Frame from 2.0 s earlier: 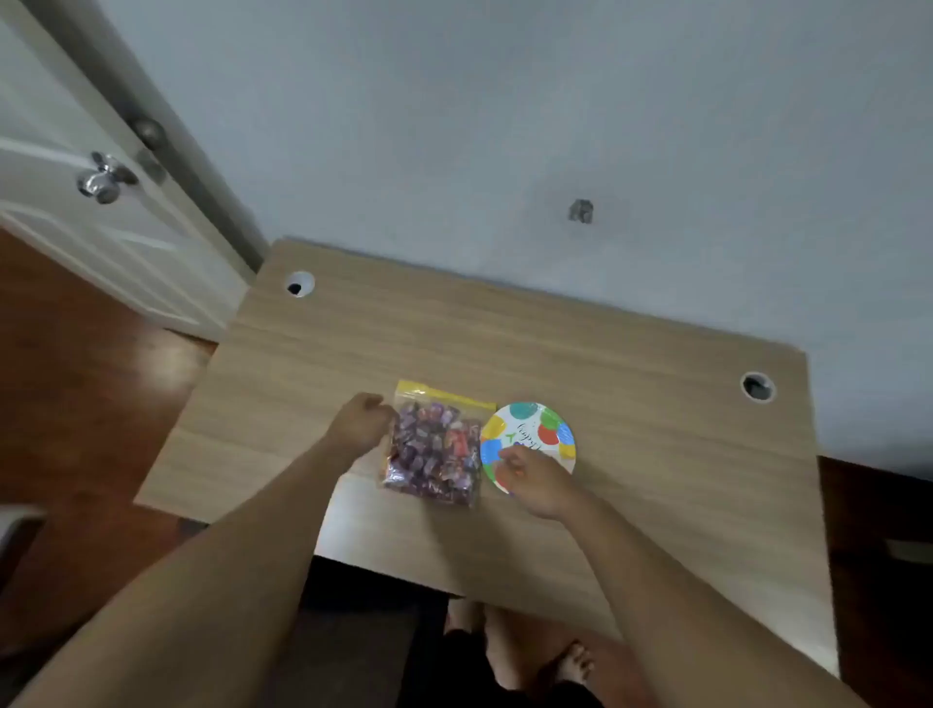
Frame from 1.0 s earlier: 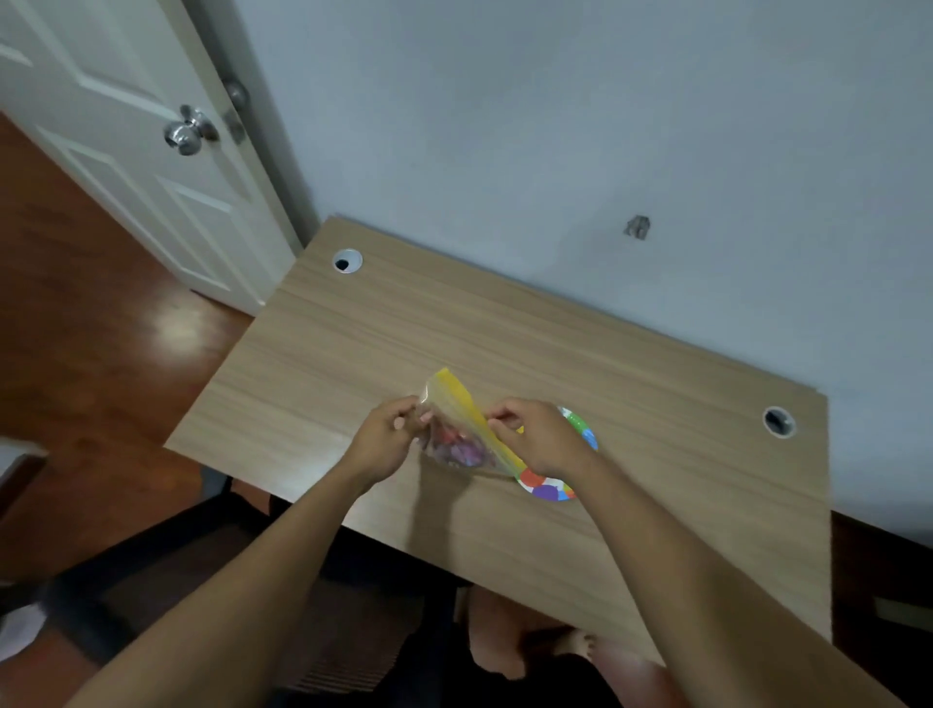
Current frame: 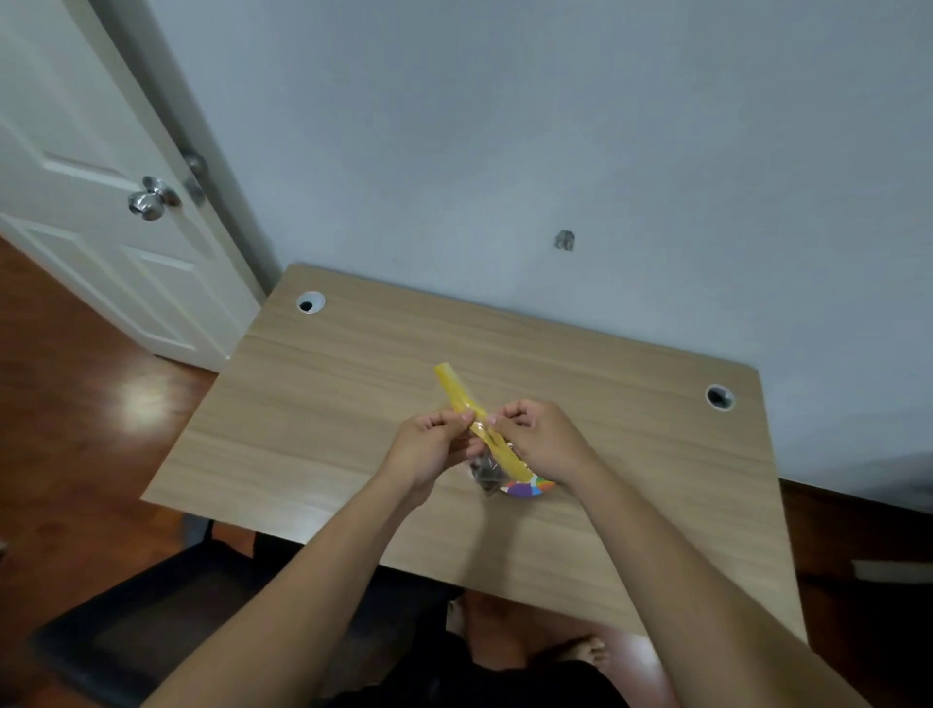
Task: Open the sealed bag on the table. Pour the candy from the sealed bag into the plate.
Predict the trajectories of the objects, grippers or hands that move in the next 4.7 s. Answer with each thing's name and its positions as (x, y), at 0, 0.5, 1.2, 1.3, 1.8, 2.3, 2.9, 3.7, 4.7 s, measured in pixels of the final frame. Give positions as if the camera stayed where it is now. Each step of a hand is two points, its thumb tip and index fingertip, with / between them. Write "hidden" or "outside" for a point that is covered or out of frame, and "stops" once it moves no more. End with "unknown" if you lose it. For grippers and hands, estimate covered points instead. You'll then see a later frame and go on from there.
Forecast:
clear zip bag with yellow seal: (485, 438) (490, 432) (509, 455) (515, 452) (527, 446) (525, 479) (519, 499) stops
pile of wrapped candies: (490, 470) (486, 453) (506, 452) (506, 454) (516, 476) (519, 506) (518, 514) (522, 508) (524, 500)
left hand: (470, 419)/(475, 429) (448, 430)/(452, 433) (457, 460)/(465, 398) (474, 458)/(490, 413) (481, 415)/(501, 426) (504, 445)/(506, 448) (495, 470)/(489, 487) (501, 473)/(495, 495) (497, 476)/(494, 493)
right hand: (487, 420)/(494, 429) (553, 399)/(546, 411) (528, 407)/(528, 406) (532, 402)/(532, 401) (612, 418)/(553, 436) (542, 481)/(542, 477) (539, 493)/(541, 498) (538, 496)/(536, 494) (540, 497)/(555, 511)

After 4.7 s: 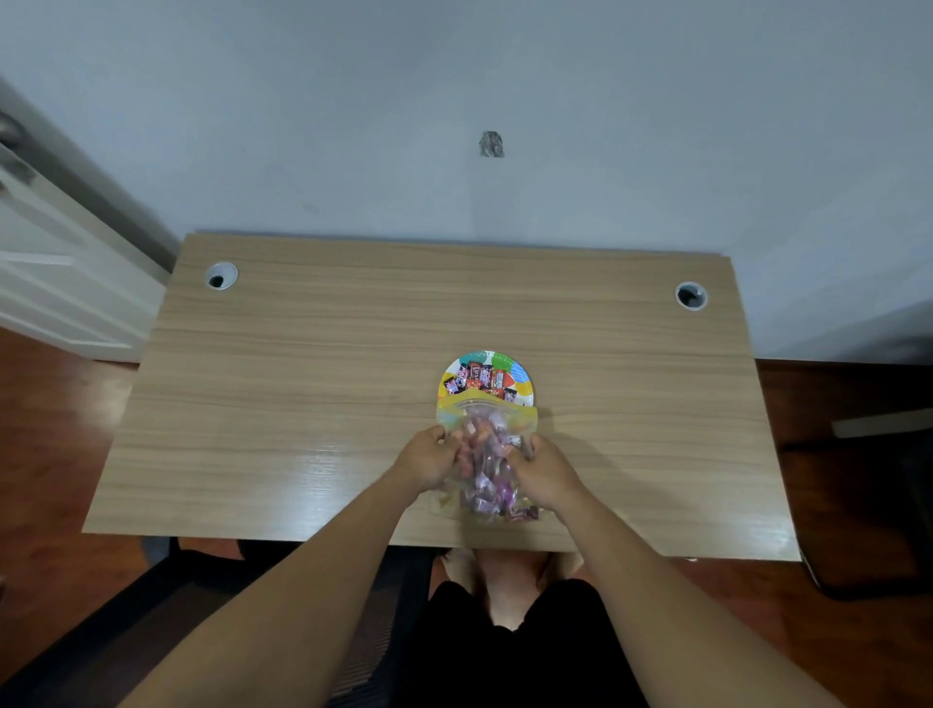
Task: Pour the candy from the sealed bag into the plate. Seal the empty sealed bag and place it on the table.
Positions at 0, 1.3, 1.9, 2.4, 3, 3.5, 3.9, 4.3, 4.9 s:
clear zip bag with yellow seal: (487, 460) (492, 472) (490, 468) (488, 470) (490, 471) (488, 470) (485, 453) (473, 402) (431, 378)
pile of wrapped candies: (488, 455) (488, 391) (488, 386) (487, 387) (481, 399) stops
left hand: (456, 434)/(456, 452) (463, 447)/(458, 460) (457, 445)/(453, 460) (456, 439)/(458, 450) (446, 451)/(450, 455) (448, 442)/(449, 456) (436, 409)/(443, 425) (408, 380)/(419, 383) (405, 355)/(400, 357)
right hand: (506, 447)/(523, 460) (517, 460)/(532, 468) (517, 453)/(528, 468) (516, 457)/(531, 471) (525, 458)/(529, 468) (522, 452)/(536, 472) (516, 450)/(516, 450) (520, 415)/(513, 417) (436, 384)/(442, 347)

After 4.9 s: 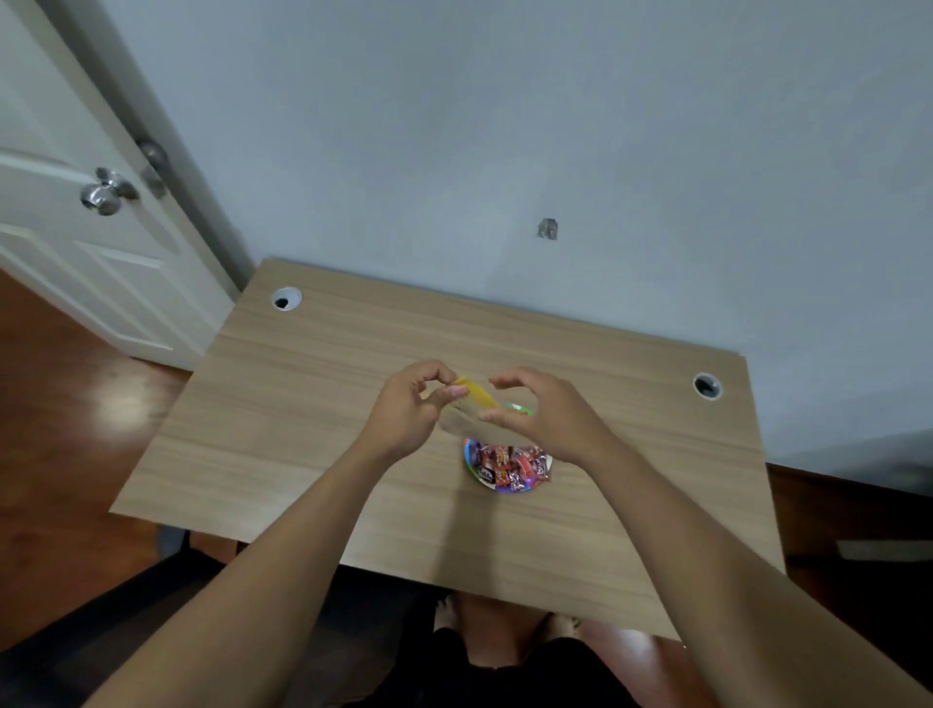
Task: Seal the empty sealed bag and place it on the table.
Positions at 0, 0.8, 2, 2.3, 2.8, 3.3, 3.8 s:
clear zip bag with yellow seal: (478, 412) (434, 408) (421, 399) (421, 431) (398, 485) (403, 472) (406, 471)
left hand: (459, 388)/(455, 389) (415, 366)/(404, 374) (350, 352)/(350, 359) (350, 383)/(350, 389) (333, 457)/(334, 457) (345, 434)/(344, 431) (370, 452)/(358, 453)
right hand: (484, 417)/(491, 386) (424, 377)/(446, 381) (453, 395)/(480, 402) (451, 420)/(495, 429) (432, 484)/(458, 485) (455, 462)/(462, 468) (427, 461)/(436, 437)

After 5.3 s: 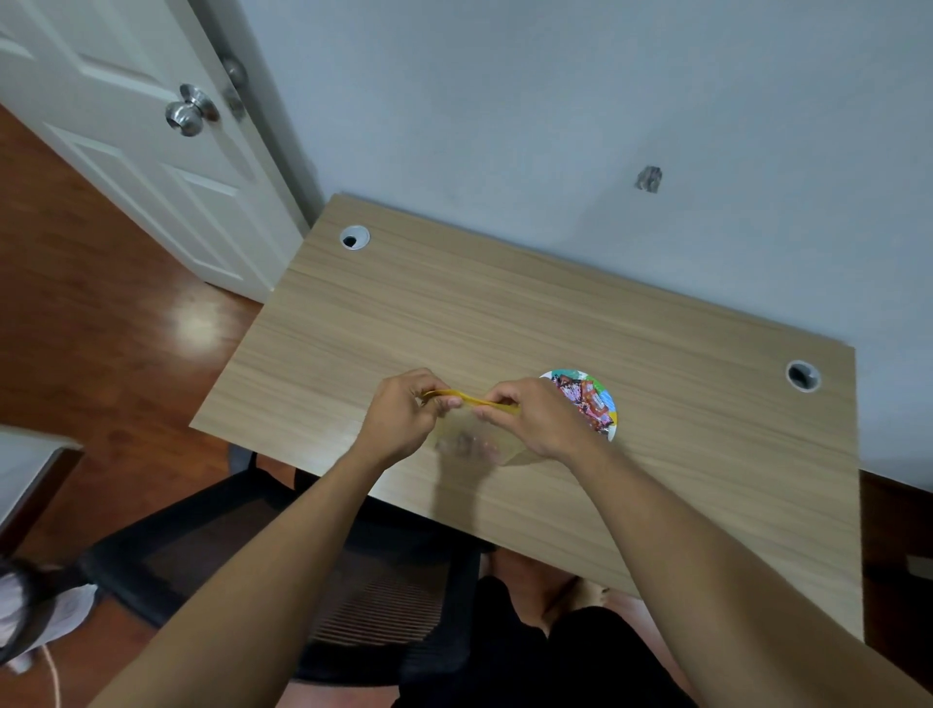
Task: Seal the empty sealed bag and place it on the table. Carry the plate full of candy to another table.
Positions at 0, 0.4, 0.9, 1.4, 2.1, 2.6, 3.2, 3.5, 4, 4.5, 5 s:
clear zip bag with yellow seal: (472, 431) (488, 415) (470, 418) (461, 404) (461, 404) (461, 404) (461, 404) (461, 404) hidden hidden hidden
colorful paper plate: (576, 409) (576, 409) (576, 409) (576, 409) (575, 426) (618, 452) (797, 574) outside outside outside outside
pile of wrapped candies: (583, 403) (583, 403) (583, 403) (583, 403) (629, 383) (709, 445) outside outside hidden hidden hidden
left hand: (456, 402)/(450, 410) (459, 393)/(455, 398) (444, 372)/(448, 358) (517, 394)/(519, 389) (527, 421)/(535, 417) (566, 437)/(566, 436) (735, 527)/(734, 525) (863, 668)/(862, 657) outside outside outside
right hand: (478, 410)/(489, 416) (524, 418)/(540, 431) (586, 403)/(580, 405) (625, 447)/(621, 462) (618, 447)/(616, 453) (666, 487)/(665, 489) (869, 646)/(860, 647) outside outside outside outside

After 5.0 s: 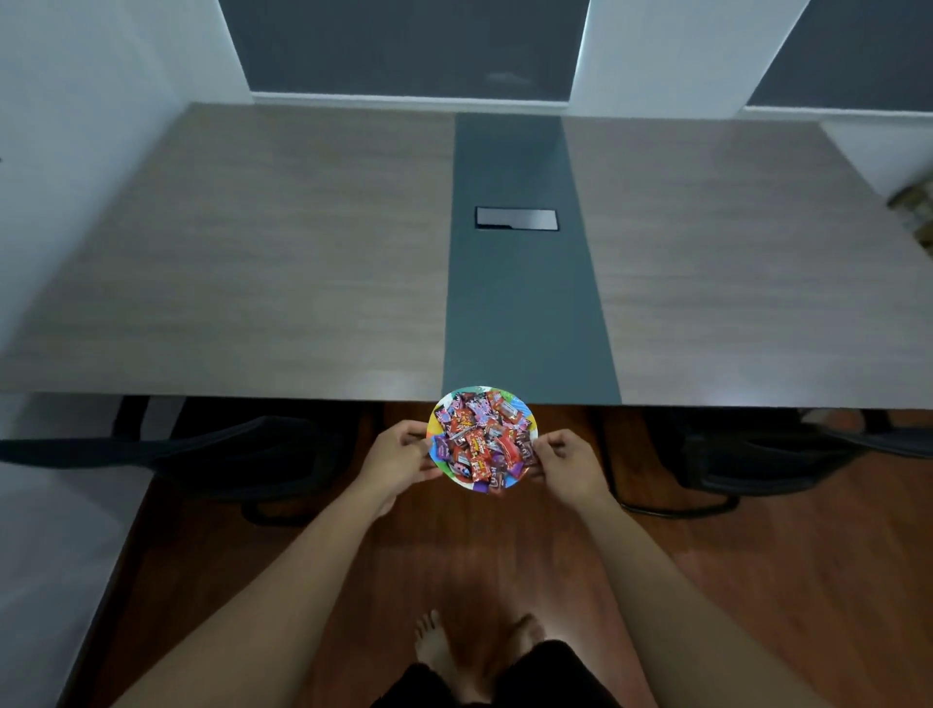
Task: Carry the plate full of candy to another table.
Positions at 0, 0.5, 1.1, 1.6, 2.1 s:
colorful paper plate: (483, 438) (531, 323) (536, 244) (531, 210) (523, 207)
pile of wrapped candies: (483, 439) (531, 324) (536, 245) (531, 211) (523, 208)
left hand: (434, 439)/(438, 433) (491, 329)/(492, 325) (501, 249)/(504, 247) (500, 213)/(504, 213) (495, 208)/(497, 210)
right hand: (537, 440)/(537, 449) (574, 328)/(576, 334) (572, 255)/(573, 261) (561, 222)/(562, 225) (549, 219)/(549, 223)

